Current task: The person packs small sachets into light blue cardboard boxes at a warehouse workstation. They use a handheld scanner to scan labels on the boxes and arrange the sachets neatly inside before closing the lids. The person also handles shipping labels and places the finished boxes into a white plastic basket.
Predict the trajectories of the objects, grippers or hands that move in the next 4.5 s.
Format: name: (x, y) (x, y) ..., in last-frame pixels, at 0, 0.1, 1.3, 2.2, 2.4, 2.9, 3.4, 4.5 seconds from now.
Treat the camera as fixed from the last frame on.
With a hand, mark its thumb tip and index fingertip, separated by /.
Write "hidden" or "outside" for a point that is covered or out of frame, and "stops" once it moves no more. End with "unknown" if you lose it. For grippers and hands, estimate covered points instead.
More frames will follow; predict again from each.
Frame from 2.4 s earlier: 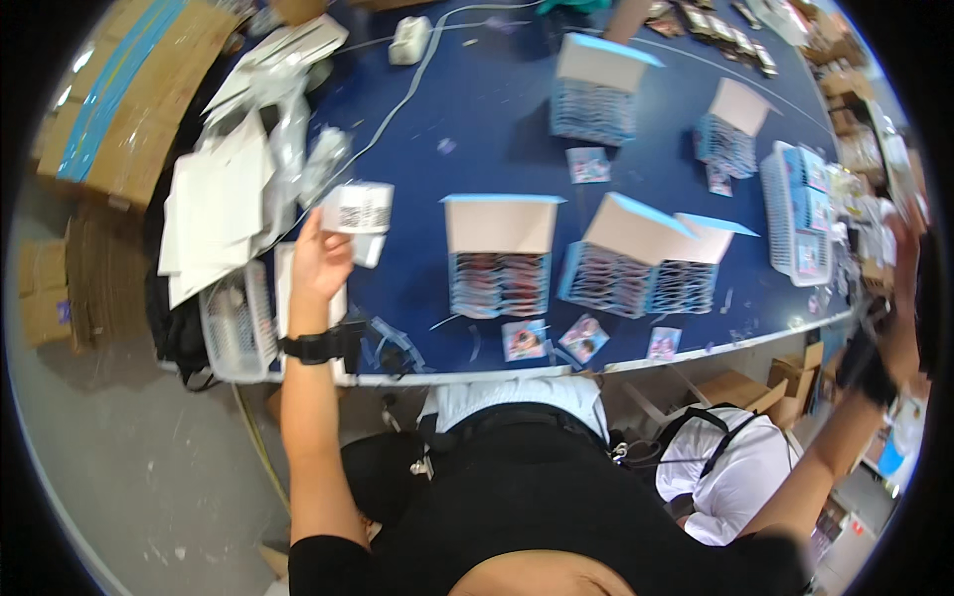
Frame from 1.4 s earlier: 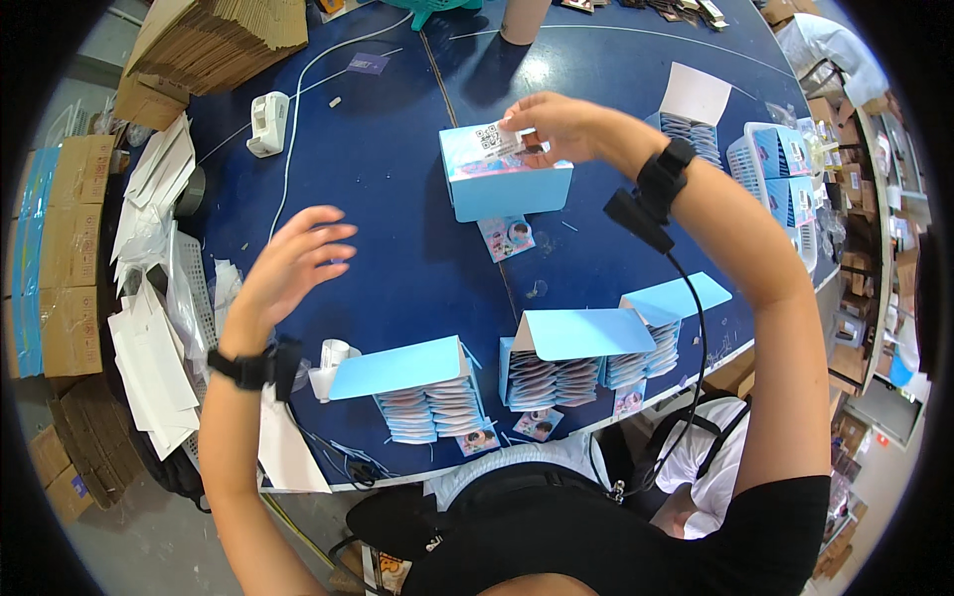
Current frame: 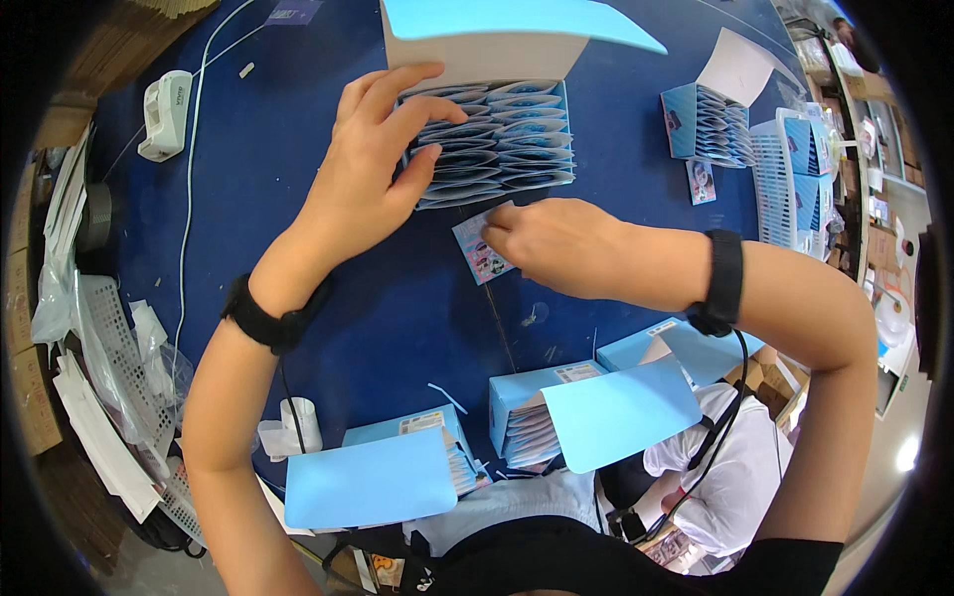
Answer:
small printed sachet: (486, 246) (482, 249) (431, 282) (541, 178) (530, 189) (529, 184) (531, 184) hidden
left hand: (421, 150)/(453, 120) (414, 157)/(446, 127) (452, 381)/(508, 262) (477, 267)/(492, 199) (477, 266)/(494, 189) (471, 257)/(491, 181) (467, 258)/(504, 191) (466, 257)/(506, 193)
right hand: (530, 260)/(501, 237) (517, 250)/(485, 228) (494, 273)/(492, 260) (610, 191)/(600, 176) (582, 195)/(568, 180) (569, 193)/(556, 181) (574, 213)/(556, 187) (565, 201)/(542, 159)

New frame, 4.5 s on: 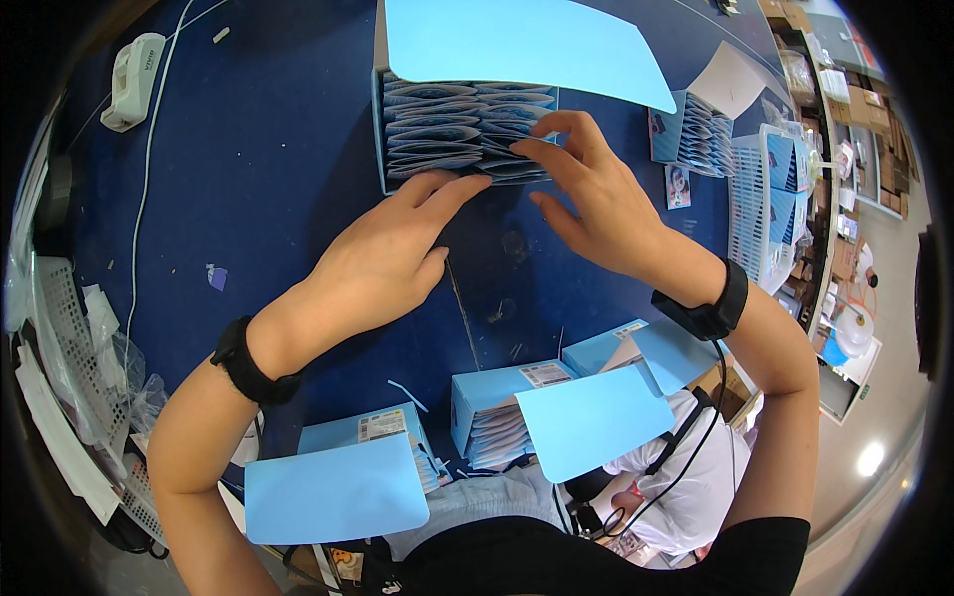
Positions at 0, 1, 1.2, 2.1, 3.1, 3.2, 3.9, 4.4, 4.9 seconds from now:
left hand: (436, 247)/(484, 181) (436, 247)/(484, 181) (436, 246)/(485, 180) (344, 230)/(387, 192) (348, 240)/(393, 188) (348, 242)/(394, 190) (357, 239)/(395, 196) stops
right hand: (545, 194)/(526, 149) (542, 176)/(524, 128) (534, 162)/(522, 113) (526, 192)/(491, 159) (485, 220)/(451, 176) (486, 218)/(452, 177) (479, 205)/(447, 157) (471, 189)/(442, 122) (473, 188)/(442, 130)

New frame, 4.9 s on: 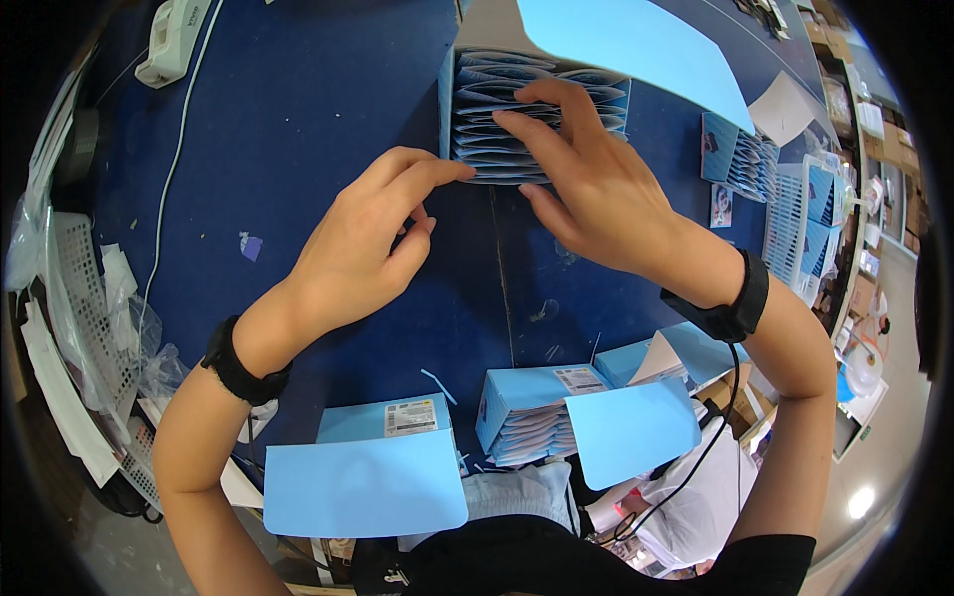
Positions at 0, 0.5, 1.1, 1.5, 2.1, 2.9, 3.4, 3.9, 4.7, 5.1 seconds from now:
light blue cardboard box of sachets: (537, 101) (537, 101) (538, 98) (537, 102) (540, 103) (540, 106) (555, 109) (550, 123) (544, 118) (536, 106)
left hand: (414, 223)/(464, 176) (432, 156)/(470, 98) (450, 144)/(478, 96) (448, 145)/(479, 105) (450, 144)/(482, 106) (452, 132)/(481, 60) (415, 42)/(454, 48) (465, 183)/(500, 74) (453, 171)/(514, 91) (429, 169)/(510, 81)
right hand: (539, 184)/(517, 121) (531, 163)/(518, 93) (536, 149)/(519, 99) (561, 85)/(555, 66) (564, 57)/(547, 39) (624, 89)/(614, 77) (685, 142)/(665, 75) (609, 180)/(598, 121) (608, 166)/(608, 147) (621, 208)/(621, 160)

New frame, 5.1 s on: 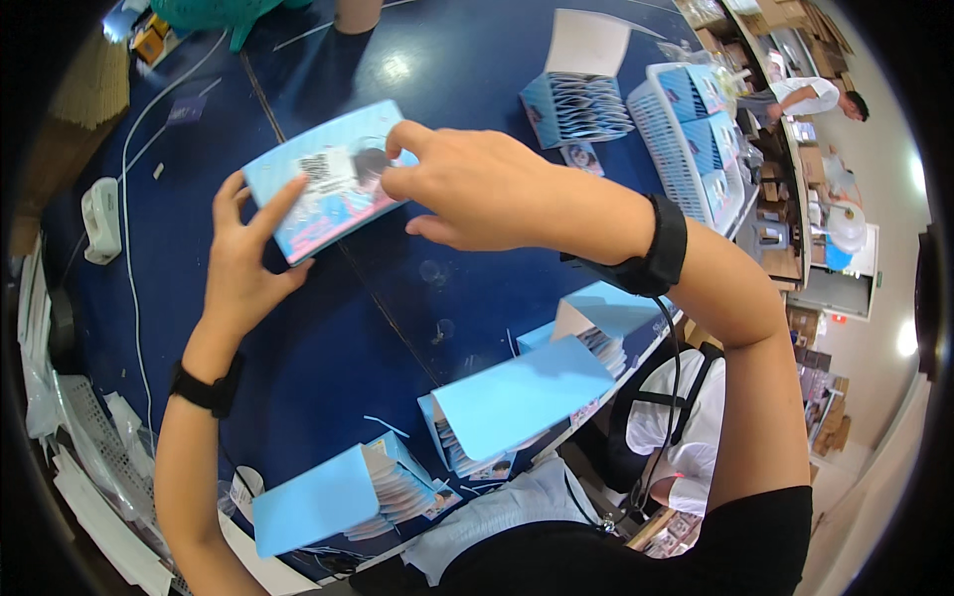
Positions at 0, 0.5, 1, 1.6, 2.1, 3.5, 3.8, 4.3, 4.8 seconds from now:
light blue cardboard box of sachets: (331, 182) (101, 453) (676, 448) (707, 178) (731, 192) stops
black handheld scanner: hidden hidden hidden hidden hidden (600, 582) outside outside (538, 580)
white QR code sticker: (326, 171) hidden (659, 443) (690, 163) hidden hidden hidden hidden hidden
right hand: (422, 220)/(404, 185) (734, 584)/(751, 391) (712, 430)/(693, 383) (721, 174)/(716, 175) (710, 390)/(711, 379) (584, 595)/(608, 579) outside/(593, 574) outside outside/(532, 564)

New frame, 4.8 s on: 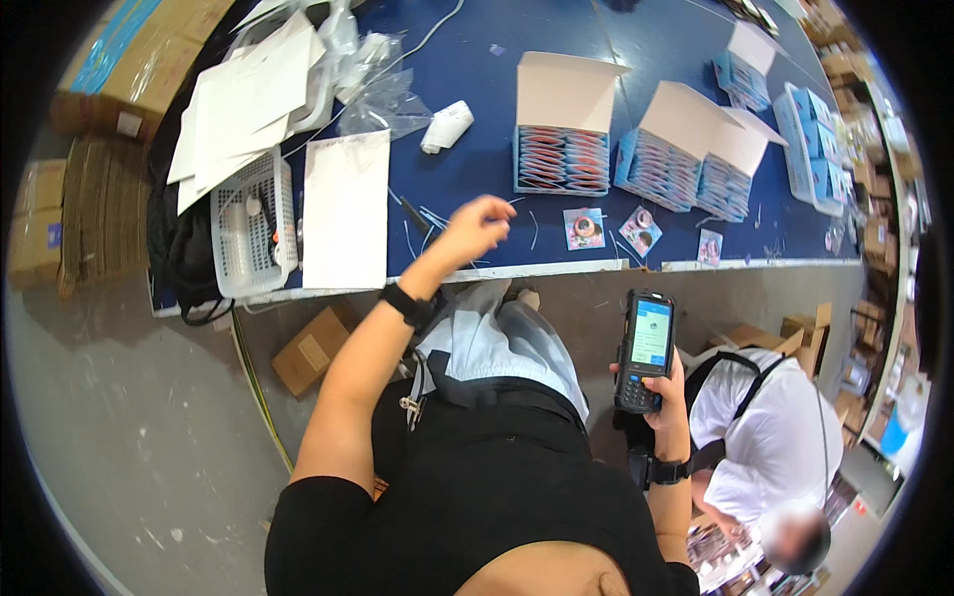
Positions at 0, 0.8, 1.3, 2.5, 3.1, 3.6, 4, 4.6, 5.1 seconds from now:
white strip of QR code labels: (447, 127) (419, 228) (390, 318) (412, 184) (404, 160) (400, 160) (398, 157) (364, 166) (355, 176)
black handheld scanner: (645, 350) (632, 291) (522, 290) (543, 285) (483, 303) (482, 324) (490, 322) (504, 323) (599, 345)
left hand: (503, 229)/(511, 214) (431, 231)/(453, 227) (406, 288)/(424, 308) (376, 164)/(415, 145) (331, 151)/(437, 138) (331, 145)/(438, 133) (332, 144)/(435, 128) (274, 156)/(388, 126) (267, 164)/(349, 141)
right hand: (650, 380)/(643, 334) (656, 350)/(611, 254) (591, 338)/(485, 257) (567, 328)/(538, 244) (515, 341)/(475, 273) (520, 369)/(473, 300) (527, 368)/(485, 290) (535, 394)/(515, 261) (613, 380)/(604, 301)

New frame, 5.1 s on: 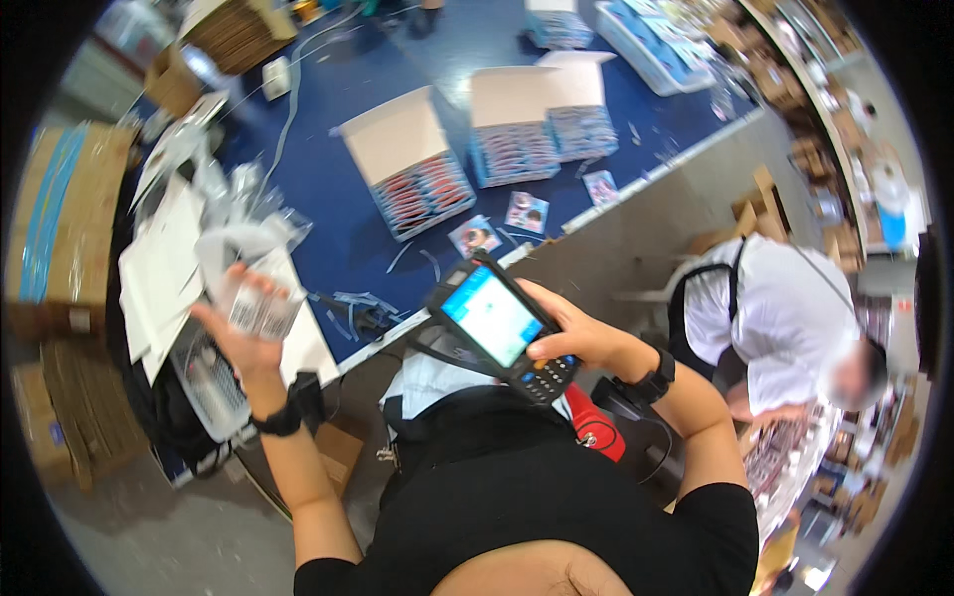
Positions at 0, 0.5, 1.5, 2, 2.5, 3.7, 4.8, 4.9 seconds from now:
white strip of QR code labels: (253, 291) (276, 278) (255, 299) (235, 269) (414, 229) (727, 278) (526, 47) (484, 77)
black handheld scanner: (502, 328) (667, 500) (666, 375) (653, 507) (594, 576) hidden hidden hidden
white QR code sticker: hidden hidden hidden hidden hidden (727, 278) outside outside
left hand: (190, 308)/(238, 266) (199, 273)/(254, 236) (194, 306)/(234, 276) (184, 271)/(219, 240) (390, 154)/(460, 156) (740, 243)/(743, 255) (535, 33)/(499, 29) (508, 62)/(445, 56)
right hand: (527, 350)/(493, 288) (675, 508)/(672, 491) (688, 377)/(665, 363) (658, 510)/(659, 499) (593, 560)/(594, 570) (747, 325)/(757, 293) (676, 6)/outside outside

